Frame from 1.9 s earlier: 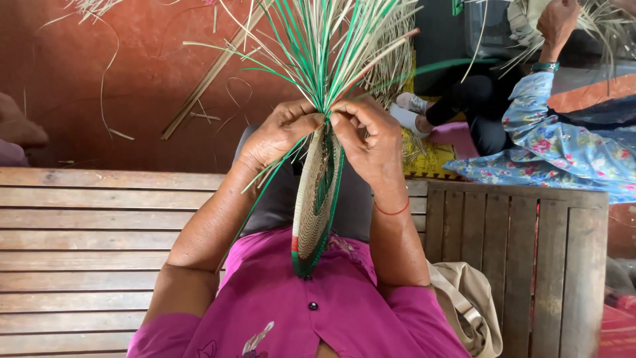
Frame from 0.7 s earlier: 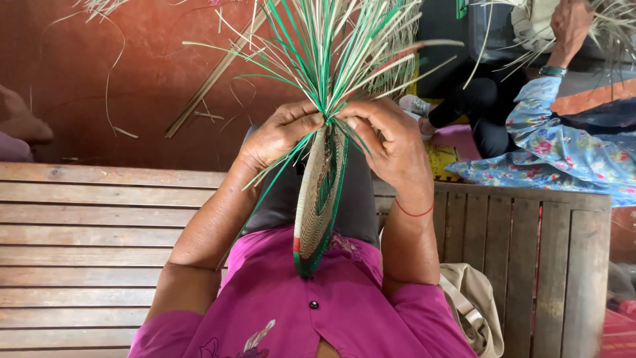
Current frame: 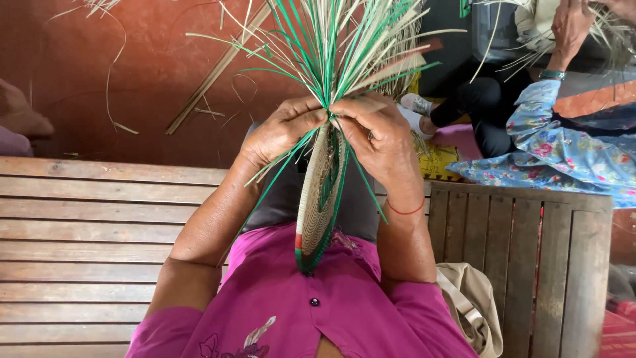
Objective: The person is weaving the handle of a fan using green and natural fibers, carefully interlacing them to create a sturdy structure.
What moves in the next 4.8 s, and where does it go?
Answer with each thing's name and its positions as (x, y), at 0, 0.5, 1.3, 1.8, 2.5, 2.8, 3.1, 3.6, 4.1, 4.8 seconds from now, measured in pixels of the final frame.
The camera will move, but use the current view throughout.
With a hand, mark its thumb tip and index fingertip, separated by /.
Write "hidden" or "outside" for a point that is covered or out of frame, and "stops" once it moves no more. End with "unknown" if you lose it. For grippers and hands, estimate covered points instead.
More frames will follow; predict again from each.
woven fan with green and natural fibers: (324, 168) (325, 167) (327, 169) (327, 166) (326, 166) (324, 166) (319, 166) (306, 170) (319, 173) (321, 174)
left hand: (327, 114)/(342, 105) (327, 114)/(343, 104) (331, 116)/(342, 122) (335, 112)/(330, 126) (338, 107)/(335, 122) (335, 106)/(337, 118) (329, 109)/(336, 119) (318, 120)/(334, 116) (320, 122)/(341, 118) (327, 123)/(344, 110)
right hand: (340, 113)/(331, 98) (343, 112)/(338, 104) (332, 92)/(325, 99) (338, 109)/(333, 104) (337, 108)/(347, 101) (336, 110)/(337, 103) (330, 128)/(326, 126) (307, 177)/(302, 180) (375, 130)/(373, 128) (353, 140)/(334, 142)

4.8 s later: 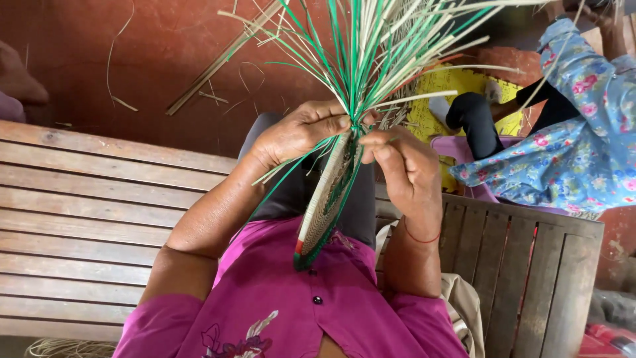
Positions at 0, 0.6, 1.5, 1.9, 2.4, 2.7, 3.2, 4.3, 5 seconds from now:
woven fan with green and natural fibers: (341, 173) (342, 168) (346, 167) (342, 165) (342, 165) (341, 165) (338, 166) (337, 166) (327, 168)
left hand: (350, 122)/(369, 111) (359, 119)/(371, 125) (357, 122)/(373, 118) (357, 113)/(372, 113) (354, 114)/(371, 108) (357, 112)/(375, 109) (351, 113)/(351, 127) (349, 115)/(350, 126) (349, 109)/(359, 107)
right hand: (383, 143)/(360, 142) (354, 114)/(362, 104) (355, 101)/(368, 103) (368, 111)/(368, 114) (369, 109)/(360, 103) (384, 109)/(378, 102) (369, 108)/(360, 100) (355, 116)/(351, 109) (335, 141)/(337, 134)

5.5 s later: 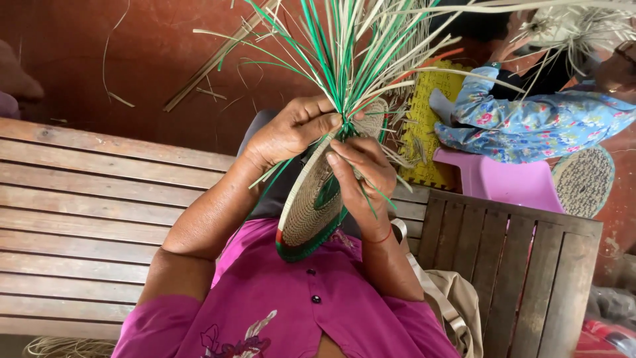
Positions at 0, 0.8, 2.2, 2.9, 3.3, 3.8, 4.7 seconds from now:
woven fan with green and natural fibers: (324, 171) (321, 143) (305, 150) (310, 158) (323, 170) (335, 176) (348, 168)
left hand: (348, 117)/(363, 114) (323, 83)/(333, 76) (307, 112)/(308, 107) (315, 119)/(316, 117) (338, 143)/(344, 131) (353, 153)/(361, 147) (363, 92)/(340, 47)
right hand: (332, 154)/(333, 142) (311, 215)/(310, 211) (315, 110)/(318, 102) (323, 118)/(326, 118) (343, 144)/(349, 110) (356, 58)/(373, 81) (347, 28)/(340, 67)

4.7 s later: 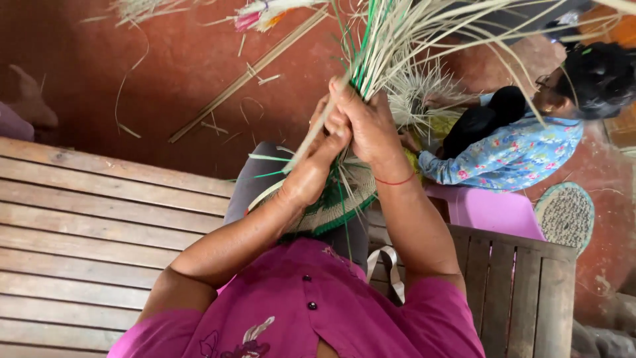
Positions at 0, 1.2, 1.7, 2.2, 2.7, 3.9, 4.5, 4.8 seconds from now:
woven fan with green and natural fibers: (336, 187) (316, 181) (315, 185) (309, 187) (309, 187) (304, 184) (311, 202) (310, 200)
left hand: (347, 124)/(329, 90) (325, 99)/(330, 99) (329, 103)/(332, 115) (329, 109)/(334, 117) (332, 104)/(339, 112) (316, 99)/(318, 109) (339, 127)/(345, 131) (341, 125)/(345, 135)
right hand: (334, 75)/(329, 104) (566, 39)/(542, 37) (362, 109)/(359, 102) (350, 84)/(346, 84) (340, 105)/(340, 95) (622, 179)/(607, 135) (362, 121)/(363, 113) (375, 122)/(373, 116)

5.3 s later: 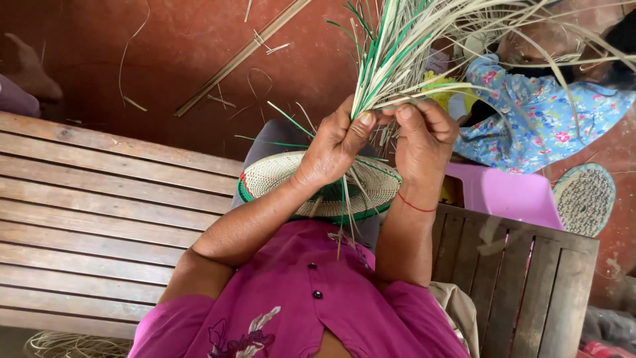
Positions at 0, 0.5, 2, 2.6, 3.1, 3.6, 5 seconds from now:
left hand: (370, 107)/(380, 116) (375, 119)/(378, 129) (374, 107)/(384, 119) (375, 116)/(381, 127) (388, 125)/(380, 155) (370, 86)/(363, 109) (365, 120)/(378, 142)
right hand: (401, 107)/(398, 99) (398, 83)/(390, 75) (391, 106)/(398, 98) (397, 94)/(389, 87) (389, 69)/(379, 60) (339, 101)/(337, 88) (331, 90)/(328, 93)

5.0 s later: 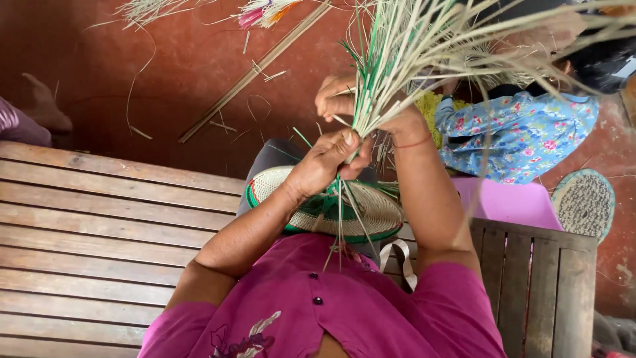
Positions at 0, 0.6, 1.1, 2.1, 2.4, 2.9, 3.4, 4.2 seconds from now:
woven fan with green and natural fibers: (329, 199) (331, 191) (321, 186) (331, 190) (326, 190) (323, 186) (323, 197) (318, 197)
left hand: (352, 131)/(367, 152) (350, 107)/(365, 109) (328, 97)/(352, 102) (349, 106)/(359, 119) (342, 102)/(351, 123) (339, 98)/(354, 94) (350, 114)/(371, 116) (350, 109)/(356, 92)
right hand: (319, 107)/(318, 110) (334, 119)/(332, 102) (368, 101)/(366, 99) (333, 103)/(333, 84) (333, 99)/(330, 92) (358, 93)/(350, 91) (331, 79)/(328, 79) (337, 112)/(331, 111)

